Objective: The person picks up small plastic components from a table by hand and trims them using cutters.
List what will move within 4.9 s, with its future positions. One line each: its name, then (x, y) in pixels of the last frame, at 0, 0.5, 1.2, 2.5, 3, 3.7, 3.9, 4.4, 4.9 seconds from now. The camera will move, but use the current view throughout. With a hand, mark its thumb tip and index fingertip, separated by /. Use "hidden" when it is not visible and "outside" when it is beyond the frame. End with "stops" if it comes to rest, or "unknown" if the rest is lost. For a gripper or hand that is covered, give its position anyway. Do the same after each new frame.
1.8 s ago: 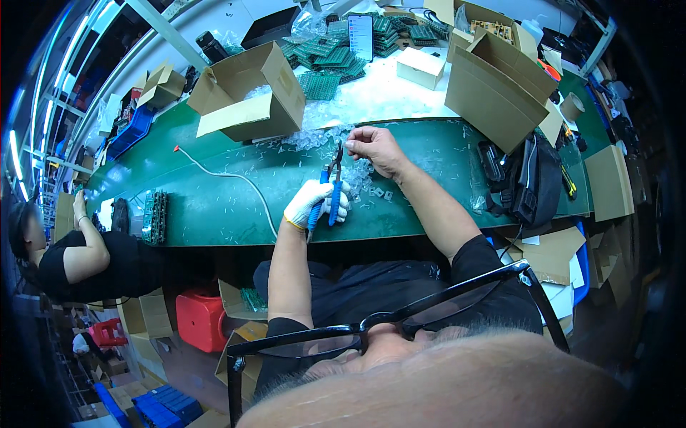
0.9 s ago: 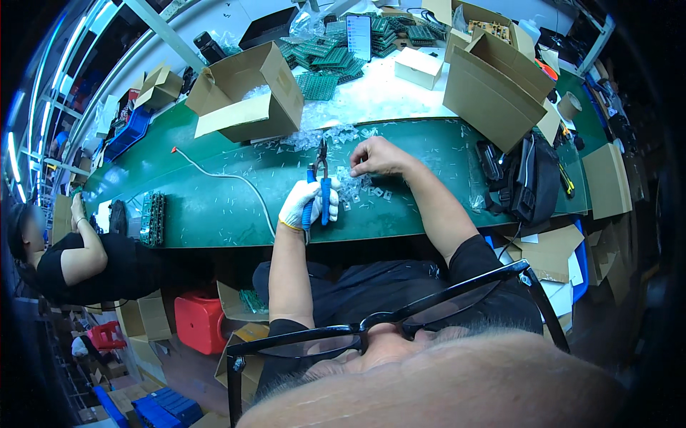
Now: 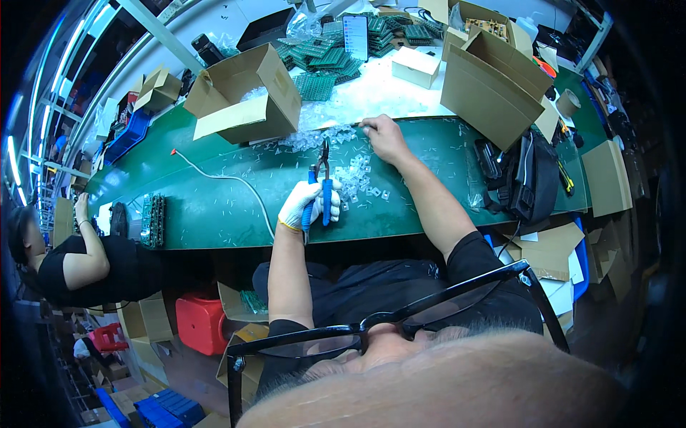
blue-handled cutters: (319, 181) (327, 181) (325, 182) (328, 180) (311, 179) (308, 178) (318, 178) (328, 181) (334, 183)
small clear plastic component: (362, 126) (342, 140) (345, 145) (347, 146) hidden hidden hidden hidden hidden
left hand: (317, 183)/(338, 184) (327, 180)/(344, 186) (330, 186)/(339, 190) (328, 177)/(344, 186) (297, 179)/(332, 181) (293, 178)/(331, 179) (308, 178)/(340, 181) (329, 177)/(345, 186) (336, 183)/(347, 190)
right hand: (366, 129)/(364, 124) (347, 140)/(345, 137) (347, 146)/(346, 144) (347, 146)/(349, 141) (348, 148)/(344, 137) (345, 153)/(337, 145) (343, 148)/(338, 134) (344, 147)/(342, 134) (349, 147)/(344, 135)

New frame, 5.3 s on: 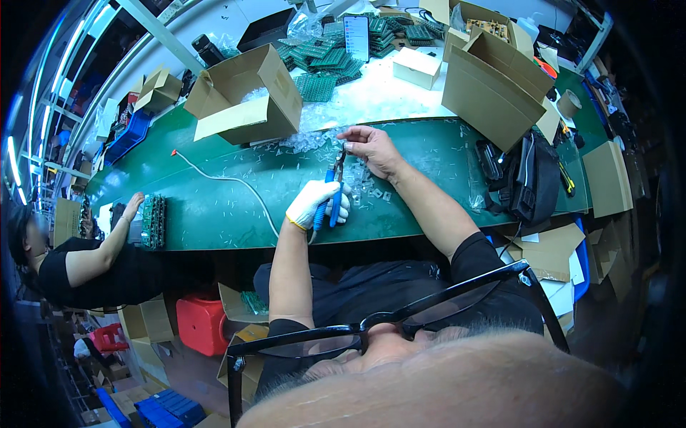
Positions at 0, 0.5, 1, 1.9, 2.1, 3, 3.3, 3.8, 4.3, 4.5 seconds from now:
right hand: (346, 146)/(342, 133) (348, 145)/(348, 135) (349, 146)/(350, 134) (356, 136)/(354, 129) (359, 134)/(358, 129) (355, 138)/(346, 130) (349, 142)/(346, 132) (344, 150)/(342, 142) stops

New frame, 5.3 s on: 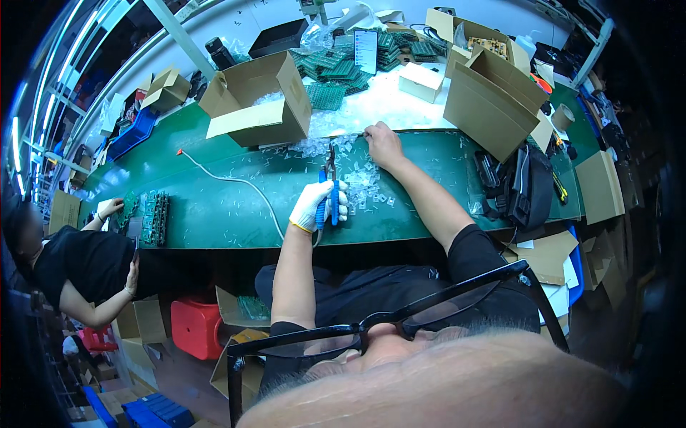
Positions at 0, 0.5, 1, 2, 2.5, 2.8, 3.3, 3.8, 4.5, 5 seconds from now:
small clear plastic component: hidden hidden hidden hidden (348, 140) (345, 146) (347, 151) (356, 153) hidden hidden
right hand: (366, 137)/(366, 136) (351, 146)/(348, 146) (349, 150)/(347, 152) (355, 148)/(353, 140) (350, 143)/(349, 137) (350, 145)/(347, 143) (349, 151)/(349, 144) (356, 157)/(356, 152) (352, 145)/(350, 141) (348, 144)/(345, 142)

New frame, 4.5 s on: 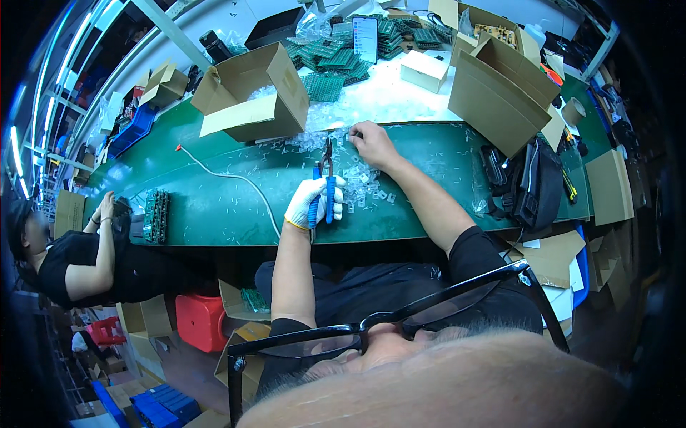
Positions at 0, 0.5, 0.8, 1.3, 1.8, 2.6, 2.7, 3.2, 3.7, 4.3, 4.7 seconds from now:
small clear plastic component: hidden hidden hidden hidden hidden (350, 132) (347, 134) (339, 140) (340, 143) (355, 161) hidden
left hand: (323, 178)/(342, 182) (328, 179)/(347, 184) (330, 177)/(348, 183) (338, 182)/(347, 187) (316, 176)/(337, 178) (320, 178)/(342, 181) (328, 178)/(347, 181) (335, 178)/(349, 184) (335, 178)/(349, 185) (320, 178)/(339, 180) (321, 177)/(341, 180)
right hand: (352, 138)/(351, 133) (348, 137)/(344, 135) (347, 135)/(346, 136) (344, 141)/(347, 143) (354, 146)/(354, 141) (353, 137)/(349, 130) (348, 139)/(344, 132) (342, 141)/(344, 137) (343, 141)/(344, 138) (354, 159)/(356, 154) (366, 133)/(360, 126)

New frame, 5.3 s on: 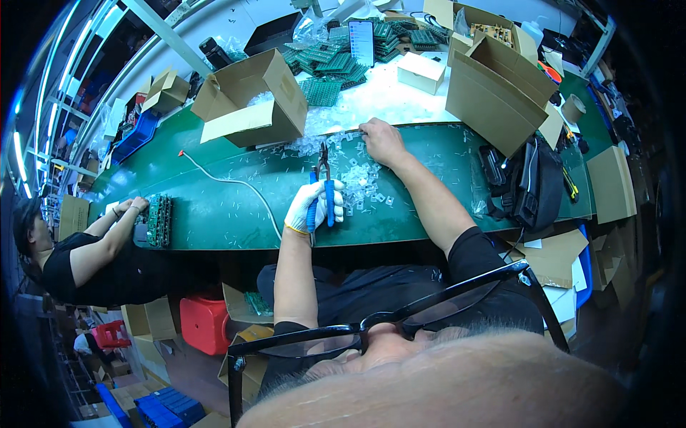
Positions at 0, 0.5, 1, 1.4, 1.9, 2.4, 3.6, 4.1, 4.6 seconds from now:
left hand: (321, 182)/(341, 185) (321, 183)/(341, 185) (328, 182)/(347, 186) (331, 184)/(348, 189) (336, 189)/(344, 193) (321, 184)/(340, 186) (332, 182)/(348, 189) stops
right hand: (366, 136)/(364, 133) (368, 137)/(365, 133) (348, 144)/(347, 138) (346, 148)/(344, 133) (353, 149)/(350, 134) (363, 147)/(357, 136) (347, 148)/(346, 120) (348, 148)/(346, 126) (349, 151)/(341, 138)

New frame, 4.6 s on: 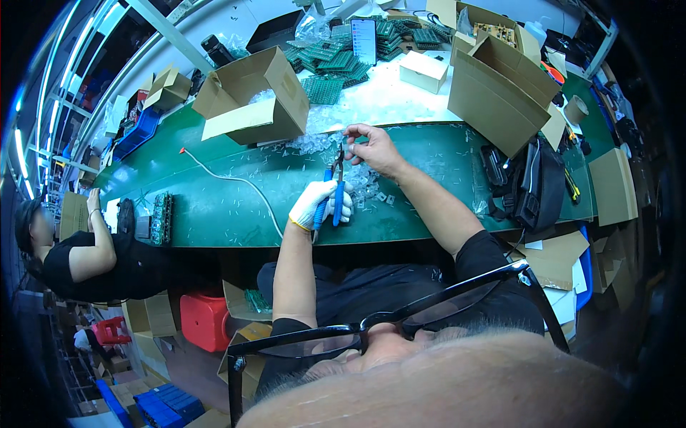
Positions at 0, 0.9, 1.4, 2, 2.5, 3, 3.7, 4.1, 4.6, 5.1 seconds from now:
left hand: (334, 180)/(350, 188) (335, 179)/(351, 187) (342, 184)/(351, 189) (327, 182)/(343, 183) (328, 181)/(345, 184) (319, 179)/(343, 181) (315, 180)/(344, 181) (314, 180)/(344, 181) (328, 181)/(349, 184) (331, 181)/(349, 186)
right hand: (351, 148)/(343, 135) (348, 147)/(346, 132) (352, 149)/(350, 130) (371, 162)/(361, 157) (354, 154)/(351, 148) (357, 150)/(354, 142) (356, 147)/(352, 144) (350, 146)/(349, 143) (352, 147)/(343, 142) (343, 147)/(346, 144)

